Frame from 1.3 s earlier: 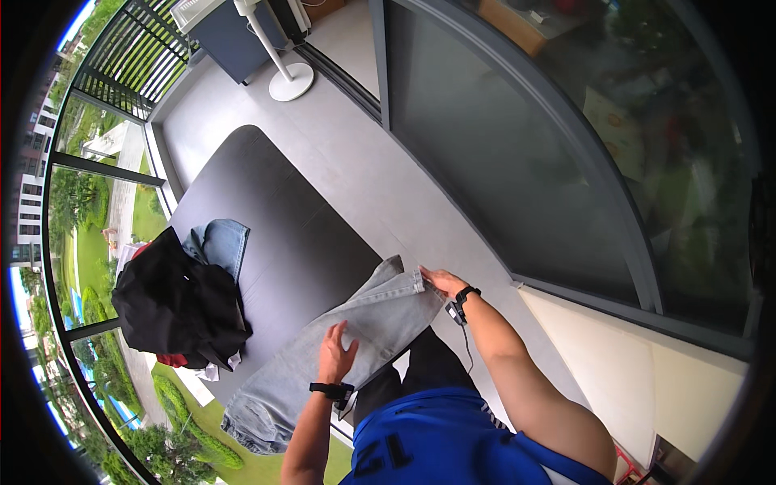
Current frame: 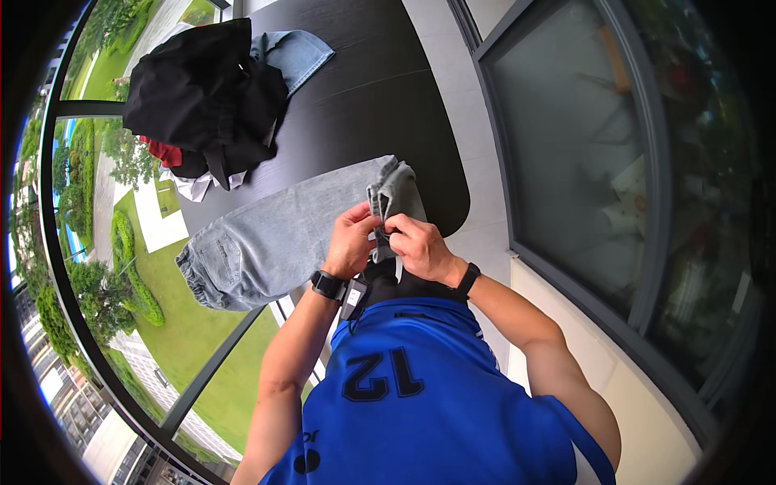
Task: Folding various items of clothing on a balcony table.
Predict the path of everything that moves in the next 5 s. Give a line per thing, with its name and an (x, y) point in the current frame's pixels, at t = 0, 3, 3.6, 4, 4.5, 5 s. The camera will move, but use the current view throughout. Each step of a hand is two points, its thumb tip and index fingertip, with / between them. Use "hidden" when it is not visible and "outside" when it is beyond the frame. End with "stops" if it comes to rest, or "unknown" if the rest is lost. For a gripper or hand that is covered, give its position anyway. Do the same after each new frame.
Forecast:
light gray-blue jeans: (303, 224) (713, 169) (598, 144) (364, 183) (343, 222) (337, 192)
left hand: (381, 220)/(381, 210) (433, 254)/(441, 236) (292, 212)/(289, 204) (175, 290)/(169, 288) (181, 265)/(184, 248) (234, 268)/(221, 281)

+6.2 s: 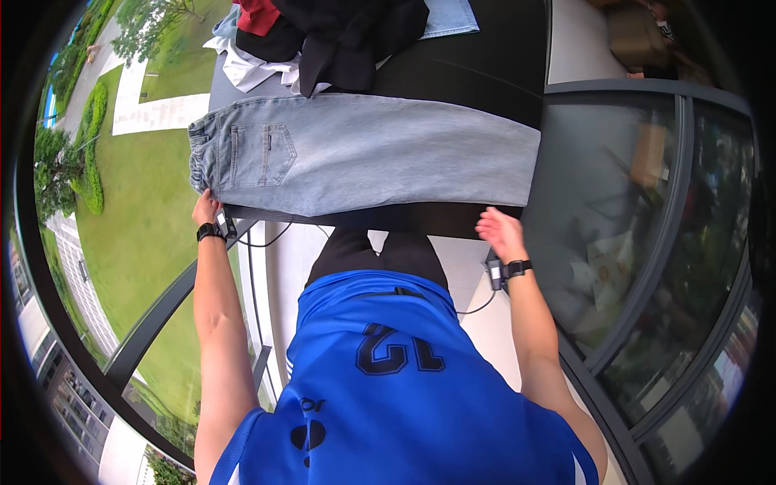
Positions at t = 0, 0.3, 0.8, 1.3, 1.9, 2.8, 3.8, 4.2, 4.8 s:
light gray-blue jeans: (370, 152) (363, 150) (359, 150) (355, 150) (350, 147) (362, 148) (348, 146) (353, 147) (354, 146)
left hand: (205, 185)/(210, 190) (301, 216)/(291, 208) (317, 215)/(315, 207) (304, 190)/(301, 190) (298, 183)/(288, 156) (224, 160)/(203, 145) (205, 153)/(207, 152) (221, 147)/(223, 138) (238, 132)/(237, 131)
right hand: (490, 208)/(484, 215) (413, 195)/(404, 200) (405, 192)/(406, 193) (360, 208)/(354, 202) (333, 205)/(336, 222) (469, 198)/(461, 191) (460, 197)/(460, 199) stops

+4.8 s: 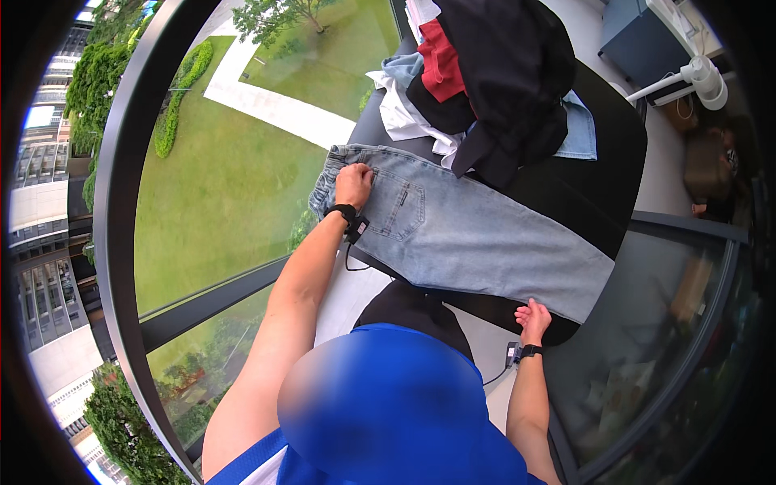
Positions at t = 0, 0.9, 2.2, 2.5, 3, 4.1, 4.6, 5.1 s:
light gray-blue jeans: (467, 228) (466, 243) (502, 253) (486, 244) (505, 252) (512, 270) (442, 227) (447, 232)
left hand: (371, 171)/(369, 169) (369, 186)/(369, 191) (442, 312)/(464, 274) (445, 308)/(464, 276) (424, 306)/(447, 275) (421, 233)/(426, 231) (347, 214)/(387, 222) (365, 204)/(351, 186)
right hand: (532, 298)/(529, 303) (528, 301)/(525, 305) (596, 317)/(596, 315) (608, 321)/(596, 325) (592, 297)/(580, 301) (590, 334)/(604, 318) (408, 273)/(408, 254) (514, 283)/(514, 280)

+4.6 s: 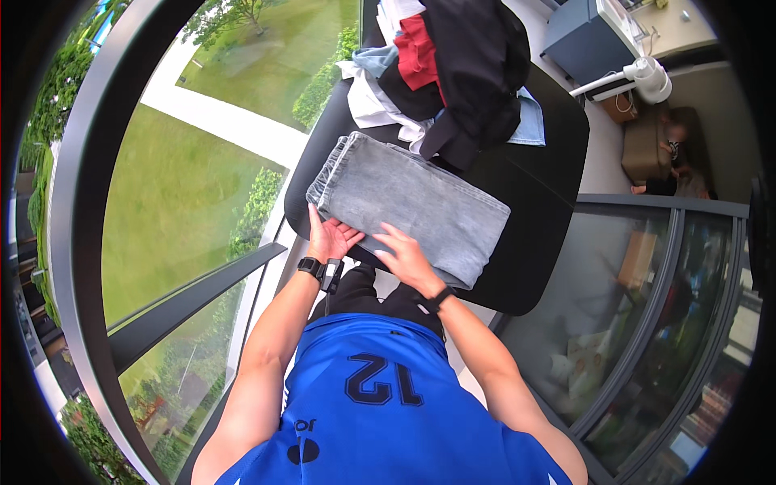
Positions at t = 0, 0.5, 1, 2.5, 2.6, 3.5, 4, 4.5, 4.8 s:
light gray-blue jeans: (410, 209) (412, 214) (435, 223) (423, 222) (423, 222) (419, 218) (422, 221) stops
left hand: (314, 202)/(353, 208) (330, 191)/(314, 175) (351, 226)/(355, 190) (375, 226)/(377, 192) (373, 223)/(377, 191) (358, 173)/(336, 159) (357, 199)/(350, 192) (348, 214)/(339, 207) (347, 224)/(343, 216)
right hand: (383, 254)/(380, 236) (478, 259)/(476, 257) (490, 274)/(499, 263) (432, 220)/(447, 195) (435, 216)/(449, 194) (420, 212)/(433, 189) (419, 225)/(442, 202) (405, 248)/(419, 222) (404, 242)/(424, 218)

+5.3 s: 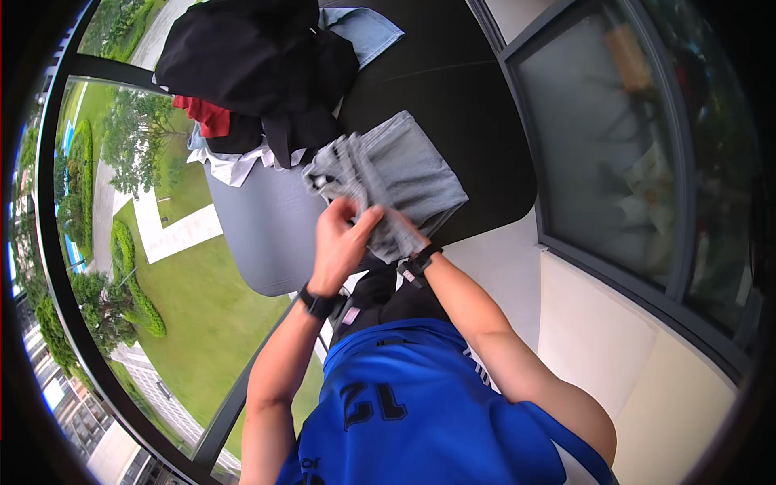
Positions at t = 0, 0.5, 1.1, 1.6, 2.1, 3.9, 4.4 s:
light gray-blue jeans: (388, 184) (394, 179) (415, 187) (428, 199) (428, 199) (513, 209) outside
left hand: (375, 209)/(371, 212) (375, 199)/(363, 179) (369, 179)/(343, 184) (415, 177)/(415, 147) (407, 173)/(394, 139) (310, 285)/(327, 282) (311, 330)/(323, 326)
right hand: (382, 199)/(360, 199) (418, 189)/(420, 190) (460, 181)/(457, 195) (444, 183)/(450, 156) (446, 184)/(456, 153) (532, 205)/(531, 186) outside

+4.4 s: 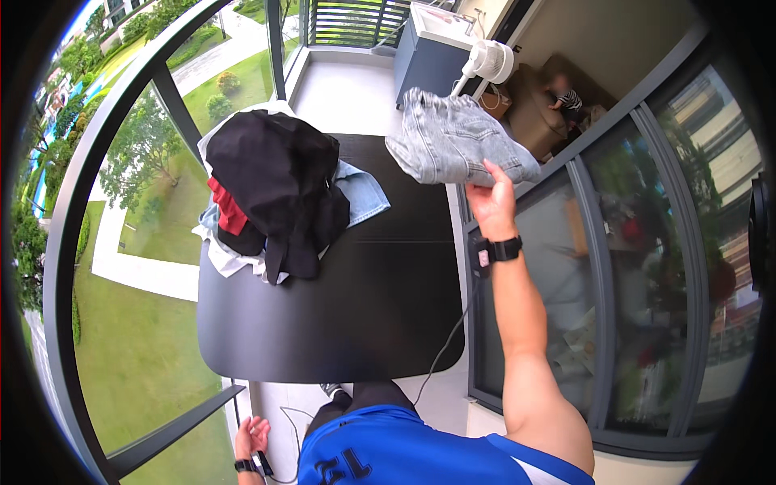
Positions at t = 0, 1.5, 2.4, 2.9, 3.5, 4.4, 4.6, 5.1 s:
light gray-blue jeans: (458, 143) (406, 171) stops
black trousers with buckle: (279, 184) (278, 174) (529, 360) (418, 395) (460, 421) (477, 437) (486, 452) (430, 483)
left hand: (245, 416)/(256, 418) (276, 468)/(280, 466) (309, 383)/(311, 364) (391, 387)/(391, 381) (432, 444)/(450, 418) (359, 465)/(387, 449) (370, 470)/(385, 455) outside/(360, 475)
right hand: (484, 163)/(483, 157) (299, 208)/(303, 209) (485, 317)/(482, 287) (385, 422)/(381, 404) (470, 412)/(464, 382) (548, 387)/(558, 379) (565, 414)/(572, 413) (496, 474)/(498, 472)

